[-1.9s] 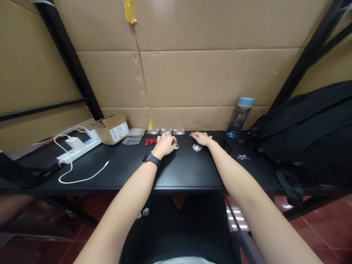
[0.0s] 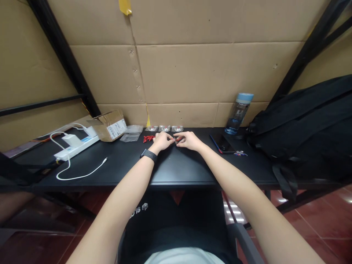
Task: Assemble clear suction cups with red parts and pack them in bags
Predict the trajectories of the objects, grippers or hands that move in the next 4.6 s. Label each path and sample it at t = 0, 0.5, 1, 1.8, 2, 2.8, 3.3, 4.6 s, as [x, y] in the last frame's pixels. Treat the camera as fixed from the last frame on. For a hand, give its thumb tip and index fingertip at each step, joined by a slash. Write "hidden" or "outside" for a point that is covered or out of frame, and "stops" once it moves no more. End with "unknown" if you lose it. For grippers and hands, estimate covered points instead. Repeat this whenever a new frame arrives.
clear suction cup with red stem: [175, 139] [177, 140] [177, 139] [177, 140] [178, 136] [187, 133] [185, 139] [179, 140]
clear suction cup with red stem: [177, 139] [179, 140] [179, 139] [179, 140] [181, 135] [189, 133] [187, 138] [180, 140]
small clear plastic bag: [134, 129] [134, 129] [134, 129] [135, 128] [155, 120] [176, 138] [176, 138] [175, 141]
left hand: [175, 141]/[173, 140] [176, 141]/[175, 141] [174, 139]/[173, 139] [133, 123]/[131, 124] [153, 123]/[152, 124] [176, 147]/[179, 147] [178, 152]/[182, 148] [172, 152]/[180, 151]
right hand: [177, 146]/[173, 136] [177, 148]/[175, 138] [177, 146]/[177, 138] [177, 147]/[176, 138] [179, 143]/[179, 134] [187, 139]/[187, 132] [185, 148]/[184, 142] [180, 144]/[181, 139]

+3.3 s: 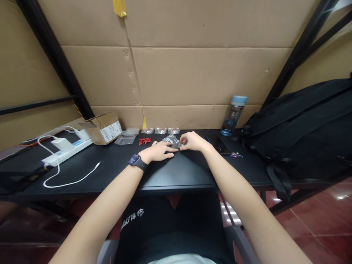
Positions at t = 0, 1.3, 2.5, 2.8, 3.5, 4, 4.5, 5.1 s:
clear suction cup with red stem: [181, 142] [175, 143] [170, 143] [170, 142] [169, 144] [170, 141] [174, 137] [184, 131]
clear suction cup with red stem: [184, 141] [177, 142] [171, 143] [171, 142] [170, 144] [171, 141] [175, 137] [185, 131]
small clear plastic bag: [172, 141] [171, 144] [169, 144] [170, 142] [169, 144] [170, 141] [174, 138] [184, 131]
left hand: [174, 155]/[179, 151] [168, 155]/[176, 154] [165, 145]/[168, 139] [165, 143]/[166, 138] [162, 145]/[165, 141] [166, 145]/[168, 143] [167, 142]/[168, 137] [158, 138]/[161, 135]
right hand: [181, 151]/[181, 144] [176, 146]/[177, 141] [174, 147]/[175, 146] [178, 144]/[177, 145] [175, 144]/[171, 141] [174, 141]/[172, 142] [177, 138]/[177, 133] [188, 133]/[189, 128]

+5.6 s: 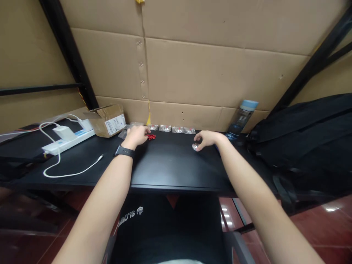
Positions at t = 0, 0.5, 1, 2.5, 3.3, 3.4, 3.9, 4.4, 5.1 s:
clear suction cup: [196, 146] [194, 147] [196, 148] [181, 137] [179, 139] [179, 138] [179, 138] [179, 138] [182, 140]
small red plastic part: hidden [154, 137] [156, 133] [178, 137] [177, 138] [177, 138] [178, 138] [178, 138] [181, 139]
left hand: [148, 137]/[151, 135] [153, 139]/[152, 139] [158, 132]/[157, 132] [178, 137]/[178, 138] [177, 139]/[176, 139] [177, 139]/[176, 139] [177, 139]/[177, 140] [177, 139]/[177, 140] [180, 139]/[179, 140]
right hand: [198, 150]/[194, 142] [196, 152]/[194, 145] [199, 153]/[196, 145] [180, 144]/[181, 133] [178, 145]/[179, 134] [178, 145]/[179, 134] [178, 144]/[178, 135] [179, 145]/[180, 138] [180, 141]/[181, 143]

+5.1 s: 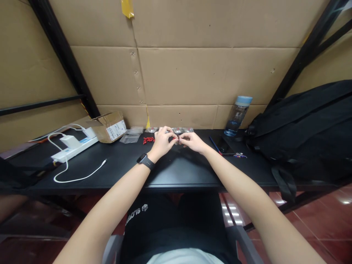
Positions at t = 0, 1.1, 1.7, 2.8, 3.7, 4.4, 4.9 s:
clear suction cup: hidden hidden [195, 144] [186, 137] [176, 138] stops
small red plastic part: hidden hidden [157, 141] [174, 139] [175, 138] stops
left hand: [178, 139]/[177, 139] [158, 137]/[161, 131] [157, 142]/[158, 142] [174, 140]/[175, 140] stops
right hand: [178, 140]/[178, 142] [185, 140]/[185, 143] [196, 150]/[194, 142] [187, 145]/[186, 136] [176, 145]/[176, 135] [176, 144]/[176, 133] [175, 143]/[176, 132]

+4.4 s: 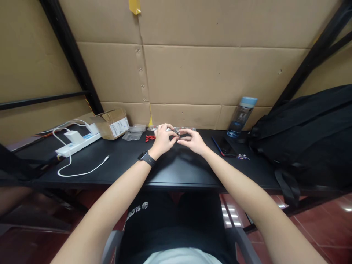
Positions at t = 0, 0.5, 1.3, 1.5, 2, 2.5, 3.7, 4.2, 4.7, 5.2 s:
clear suction cup: [187, 143] [187, 143] [187, 143] [187, 143] [187, 142] [187, 142] [187, 142] [185, 141] [181, 138] [178, 141]
small red plastic part: hidden hidden hidden hidden hidden [187, 138] [188, 138] [187, 138] [183, 136] [179, 141]
clear suction cup: [179, 136] [179, 135] [181, 136] [181, 137] [182, 149] [180, 152] [170, 147] [169, 147] [174, 136] [176, 141]
small red plastic part: [178, 136] [178, 135] [180, 136] [180, 137] [182, 146] [180, 149] [169, 143] [168, 143] [172, 134] [174, 140]
left hand: [177, 137]/[178, 138] [177, 136]/[177, 137] [180, 137]/[179, 137] [178, 136]/[180, 135] [182, 148]/[182, 147] [179, 149]/[180, 149] [170, 144]/[169, 147] [167, 143]/[167, 144] [171, 134]/[172, 136] [175, 140]/[174, 141]
right hand: [178, 143]/[179, 132] [178, 142]/[179, 131] [181, 137]/[181, 139] [182, 139]/[183, 141] [183, 144]/[183, 146] [187, 139]/[184, 139] [191, 139]/[190, 143] [188, 140]/[187, 141] [184, 137]/[184, 138] [179, 141]/[179, 142]

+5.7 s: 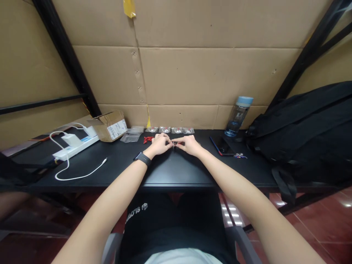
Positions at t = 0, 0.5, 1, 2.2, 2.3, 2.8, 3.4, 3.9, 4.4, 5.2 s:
clear suction cup: [175, 144] [174, 145] [174, 144] [182, 137] [184, 135] stops
small red plastic part: [177, 144] [177, 146] [177, 145] [185, 136] [187, 135] stops
clear suction cup: [173, 144] [172, 145] [172, 144] [181, 137] [182, 136] stops
small red plastic part: [172, 144] [170, 145] [170, 144] [178, 138] [179, 137] stops
small clear plastic bag: [135, 131] [135, 131] [135, 131] [136, 129] [141, 125] [140, 124] [135, 131] stops
left hand: [173, 145]/[172, 146] [172, 145]/[171, 146] [172, 145]/[171, 145] [134, 127]/[134, 127] [138, 126]/[139, 127] [139, 126]/[140, 123] [139, 138]/[133, 126] [139, 140]/[134, 133] [135, 140]/[134, 137] [130, 133]/[131, 132]
right hand: [177, 145]/[172, 141] [173, 151]/[170, 141] [173, 149]/[171, 140] [181, 142]/[179, 133] [182, 142]/[180, 132] [184, 140]/[183, 130] [185, 141]/[184, 132] stops

